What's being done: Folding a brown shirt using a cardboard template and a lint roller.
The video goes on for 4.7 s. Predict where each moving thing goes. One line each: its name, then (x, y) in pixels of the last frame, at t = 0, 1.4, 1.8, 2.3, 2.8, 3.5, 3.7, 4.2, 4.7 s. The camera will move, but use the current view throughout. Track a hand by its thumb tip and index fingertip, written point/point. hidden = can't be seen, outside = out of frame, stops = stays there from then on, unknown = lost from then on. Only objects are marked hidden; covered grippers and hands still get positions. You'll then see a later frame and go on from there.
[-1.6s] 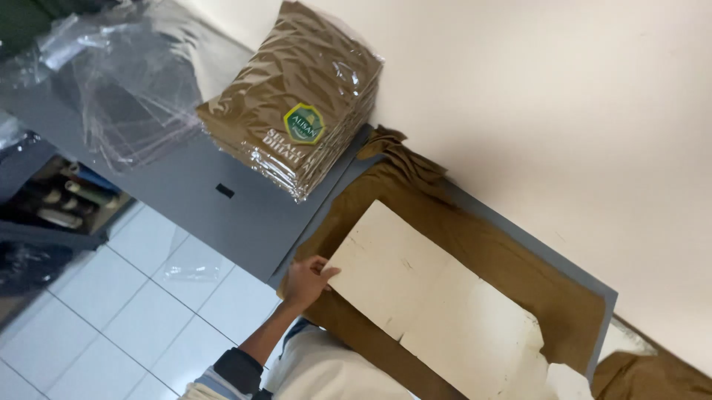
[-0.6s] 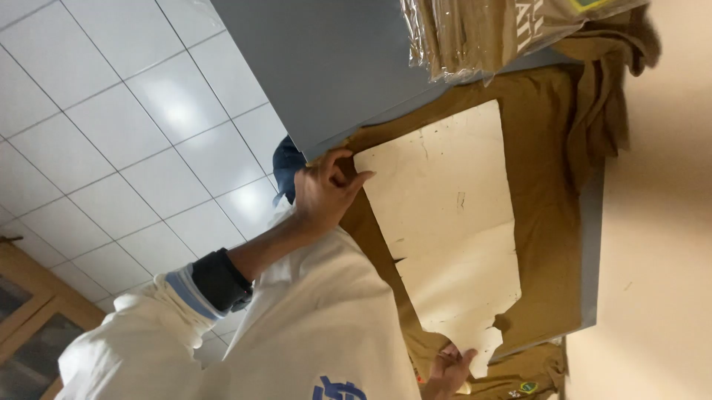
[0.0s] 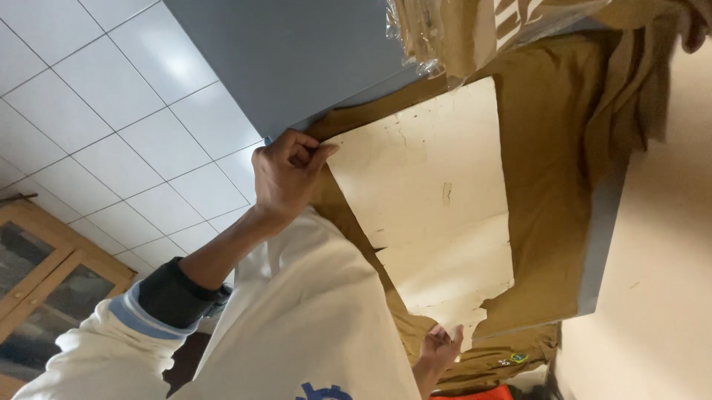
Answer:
cream cardboard template: (434, 211) (433, 191) (439, 186) (448, 212) (454, 226) (446, 223) (444, 225) (453, 236) (452, 239)
left hand: (331, 146)/(315, 151) (360, 182)/(371, 147) (379, 185)/(382, 139) (406, 204)/(438, 137) (437, 209)/(459, 127) (456, 209)/(518, 164) (456, 207)/(520, 159) (417, 218)/(471, 165) (415, 219)/(470, 163)
right hand: (464, 326)/(456, 322) (503, 314)/(498, 304) (495, 303)/(493, 304) (487, 237)/(530, 243) (488, 242)/(524, 239) (478, 245)/(518, 243) (479, 247)/(522, 248) (476, 265)/(525, 271) (480, 288)/(526, 293)

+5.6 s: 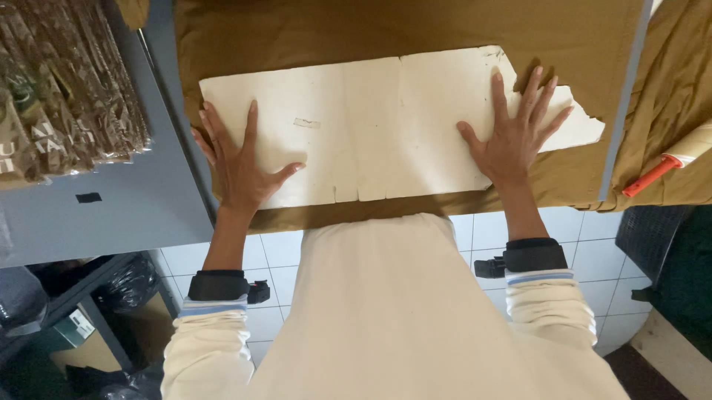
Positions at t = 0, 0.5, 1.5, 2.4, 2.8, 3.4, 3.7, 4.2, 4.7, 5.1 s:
left hand: (304, 165)/(253, 105) (290, 168)/(224, 100) (283, 182)/(226, 103) (281, 179)/(231, 102) (276, 176)/(232, 102) (275, 177)/(229, 106) (280, 176)/(236, 104) (276, 173)/(232, 109) (273, 166)/(228, 106) (274, 167)/(231, 108)
right hand: (458, 125)/(496, 74) (460, 123)/(499, 73) (459, 121)/(498, 70) (463, 124)/(504, 76) (463, 125)/(503, 76) (466, 121)/(505, 70) (470, 122)/(510, 70) (469, 123)/(510, 71) stops

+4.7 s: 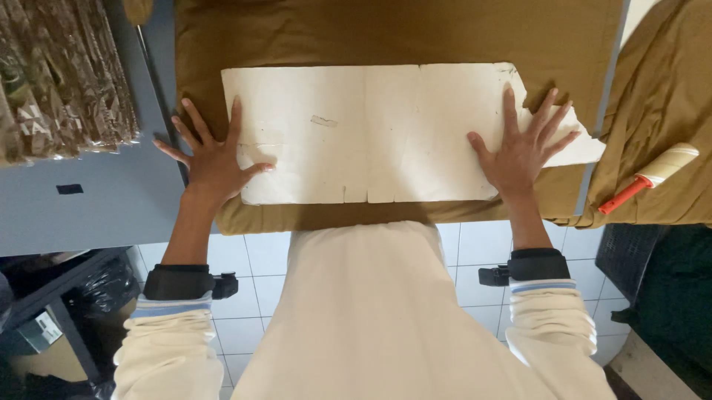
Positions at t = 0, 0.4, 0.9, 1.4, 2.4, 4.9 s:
brown long-sleeved shirt: (395, 41) (395, 41) (395, 41) (395, 41) (395, 41) (391, 146)
left hand: (276, 168)/(235, 105) (277, 169)/(238, 108) (275, 169)/(235, 106) (273, 166)/(234, 107) (280, 169)/(243, 108) (240, 130)/(216, 131)
right hand: (469, 137)/(508, 92) (466, 138)/(506, 94) (463, 140)/(501, 97) (464, 139)/(502, 96) (477, 153)/(520, 109) unknown

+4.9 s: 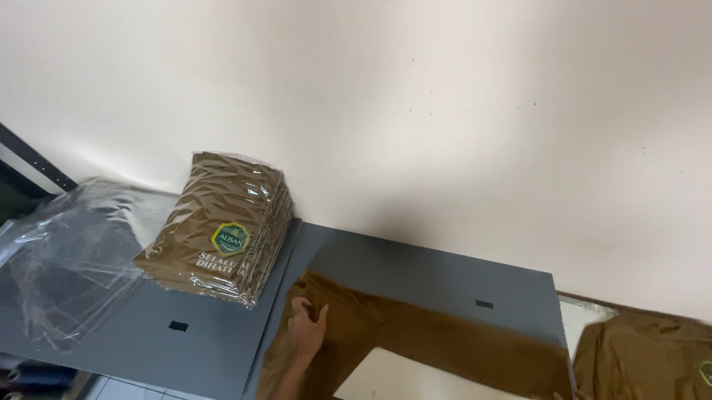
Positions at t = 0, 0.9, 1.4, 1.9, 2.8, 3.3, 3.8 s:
brown long-sleeved shirt: (428, 339) (435, 349) (443, 348) (445, 356) (431, 342) (435, 343) (439, 344)
left hand: (324, 310)/(307, 307) (305, 344)/(284, 326) (427, 358)/(424, 318) (333, 307)/(319, 285) (321, 382)/(282, 355) unknown

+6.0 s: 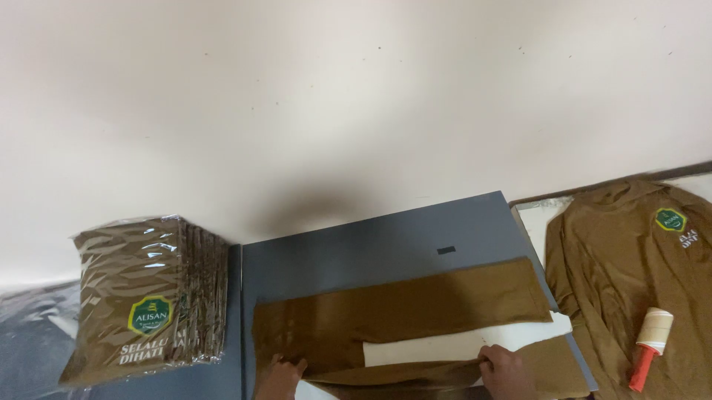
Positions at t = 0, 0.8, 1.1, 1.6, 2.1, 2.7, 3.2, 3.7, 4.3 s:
brown long-sleeved shirt: (412, 322) (418, 327) (415, 321) (414, 328) (413, 328) (407, 336) (398, 328) (403, 333) (393, 328)
left hand: outside/(306, 399) (306, 353)/(304, 345) (306, 339)/(301, 344) (304, 341)/(300, 330) (300, 333)/(297, 332) (297, 330)/(292, 333) (293, 331)/(285, 327) (286, 334)/(272, 326) (315, 339)/(276, 324)
right hand: (485, 361)/(483, 355) (510, 285)/(519, 272) (504, 291)/(512, 285) (435, 364)/(437, 368) (387, 386)/(391, 389) outside (506, 299)/(528, 305) (509, 311)/(525, 312) (450, 311)/(458, 282)

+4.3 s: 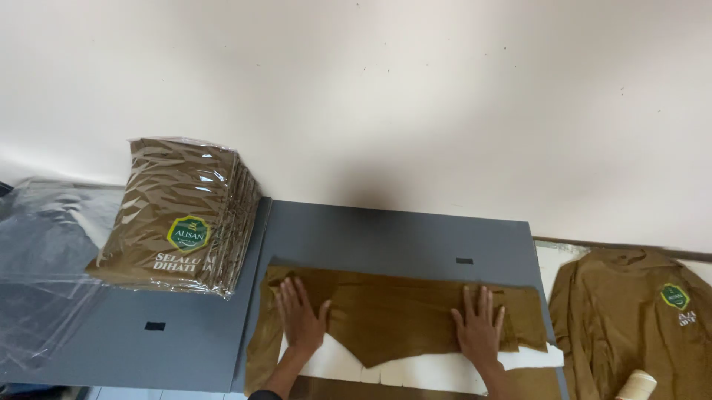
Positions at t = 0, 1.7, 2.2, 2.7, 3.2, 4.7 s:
lint roller with red handle: (636, 388) hidden (460, 327) (503, 329) (589, 364) (428, 295)
left hand: (330, 303)/(298, 279) (325, 309)/(306, 285) (397, 324)/(390, 287) (334, 311)/(321, 280) (350, 337)/(339, 294) (285, 307)/(287, 276)

